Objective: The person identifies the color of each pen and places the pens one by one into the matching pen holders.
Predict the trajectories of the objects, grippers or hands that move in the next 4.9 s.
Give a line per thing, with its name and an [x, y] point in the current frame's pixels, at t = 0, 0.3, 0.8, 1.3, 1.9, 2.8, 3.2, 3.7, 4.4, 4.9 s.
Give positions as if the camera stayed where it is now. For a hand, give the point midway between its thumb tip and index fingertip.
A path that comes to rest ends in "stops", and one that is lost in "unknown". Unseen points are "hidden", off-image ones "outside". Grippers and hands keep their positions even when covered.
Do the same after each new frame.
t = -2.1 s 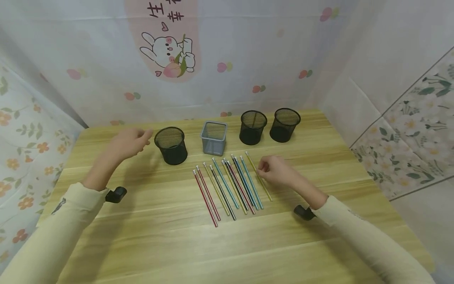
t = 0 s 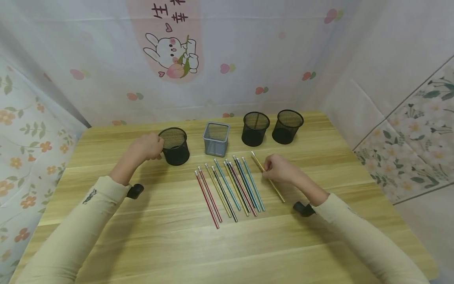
yellow pencil: [268, 177] [273, 169] [276, 151] [281, 146] [286, 134] [298, 119] [305, 111] [309, 107] [310, 105] [312, 101]
right hand: [268, 173] [274, 165] [280, 155] [285, 148] [289, 136] [300, 120] [308, 112] [311, 108] [311, 103] [313, 100]

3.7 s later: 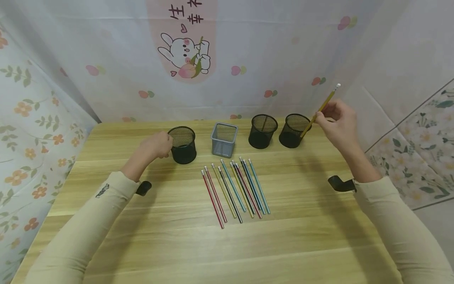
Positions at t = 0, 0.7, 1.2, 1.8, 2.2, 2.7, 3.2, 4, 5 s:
yellow pencil: [319, 111] [321, 110] [323, 105] [322, 100] [316, 105] [307, 114] [301, 121] [288, 123] [288, 123]
right hand: [322, 112] [322, 108] [324, 105] [322, 101] [317, 104] [311, 113] [304, 120] [299, 124] [296, 127]

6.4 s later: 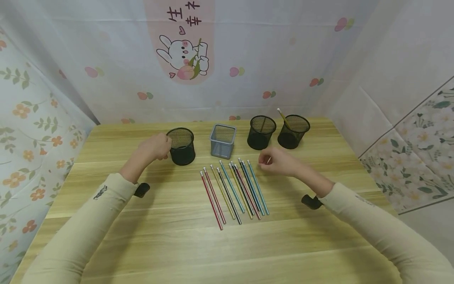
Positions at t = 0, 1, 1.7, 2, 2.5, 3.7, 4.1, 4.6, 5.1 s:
blue pencil: [258, 188] [258, 188] [262, 187] [262, 187] [264, 187] [271, 172] [274, 161] [271, 152] [268, 144]
right hand: [263, 167] [256, 176] [258, 177] [258, 177] [260, 176] [267, 160] [272, 151] [271, 143] [271, 138]

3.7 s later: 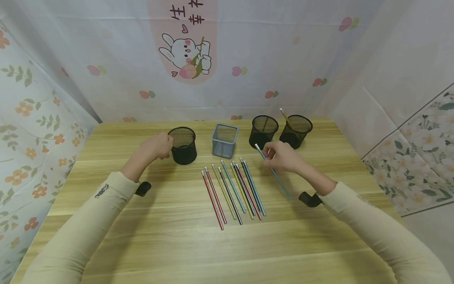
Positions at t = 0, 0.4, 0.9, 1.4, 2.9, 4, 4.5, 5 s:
blue pencil: [273, 172] [276, 162] [273, 152] [270, 144] [277, 114] [263, 129] [260, 134] [260, 134]
right hand: [269, 160] [274, 151] [273, 143] [273, 138] [283, 110] [267, 125] [267, 130] [271, 130]

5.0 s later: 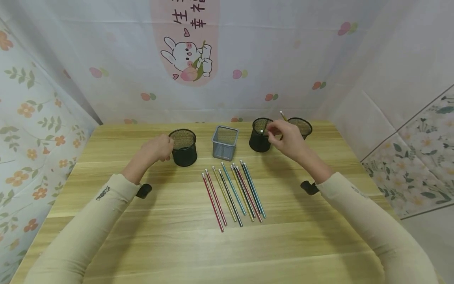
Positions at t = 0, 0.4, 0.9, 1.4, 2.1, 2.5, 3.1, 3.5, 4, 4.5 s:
right hand: [271, 132] [273, 133] [268, 139] [263, 145] [255, 156] [254, 163] [253, 174] stops

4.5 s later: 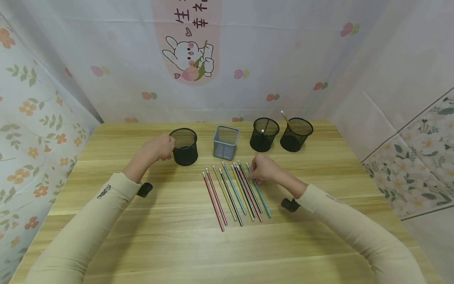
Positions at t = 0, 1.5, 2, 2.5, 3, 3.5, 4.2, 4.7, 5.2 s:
blue pencil: [259, 190] [266, 185] [266, 181] [267, 176] [268, 170] [274, 161] [285, 137] [289, 122] [284, 122]
right hand: [254, 177] [261, 171] [262, 167] [262, 163] [263, 159] [270, 152] [288, 131] [296, 118] [292, 118]

